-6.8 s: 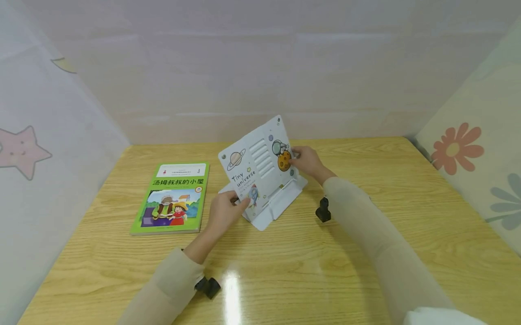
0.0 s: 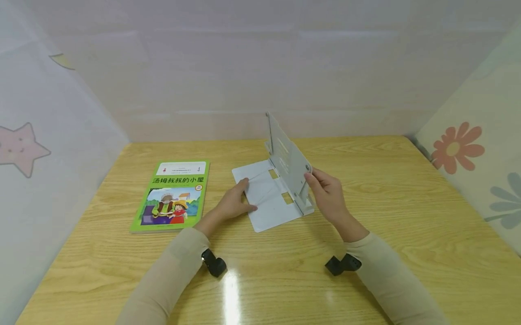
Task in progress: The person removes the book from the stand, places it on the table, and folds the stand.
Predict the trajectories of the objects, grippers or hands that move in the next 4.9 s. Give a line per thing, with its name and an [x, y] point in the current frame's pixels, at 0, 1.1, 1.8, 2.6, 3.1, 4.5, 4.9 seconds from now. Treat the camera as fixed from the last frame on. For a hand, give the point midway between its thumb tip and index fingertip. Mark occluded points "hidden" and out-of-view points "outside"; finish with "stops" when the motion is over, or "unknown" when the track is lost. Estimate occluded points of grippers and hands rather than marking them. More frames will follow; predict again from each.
white space-themed book stand: [279, 179] [272, 181] [267, 183] [262, 184] [260, 189] [259, 195] [258, 196]
left hand: [257, 193] [256, 191] [248, 158] [234, 178] [229, 190] [227, 206] [227, 205]
right hand: [311, 171] [292, 178] [269, 192] [250, 209] [244, 219] [256, 214] [306, 197]

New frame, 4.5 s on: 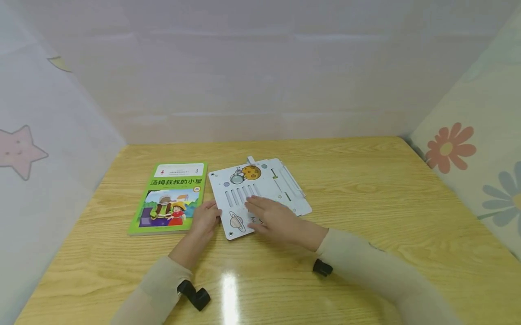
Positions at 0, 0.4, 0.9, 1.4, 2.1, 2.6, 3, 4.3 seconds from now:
left hand: [225, 206] [225, 206] [226, 206] [225, 205] [225, 198] [228, 193] stops
right hand: [254, 214] [303, 197] [301, 205] [298, 207] [298, 208] [298, 208] [299, 209] [277, 214]

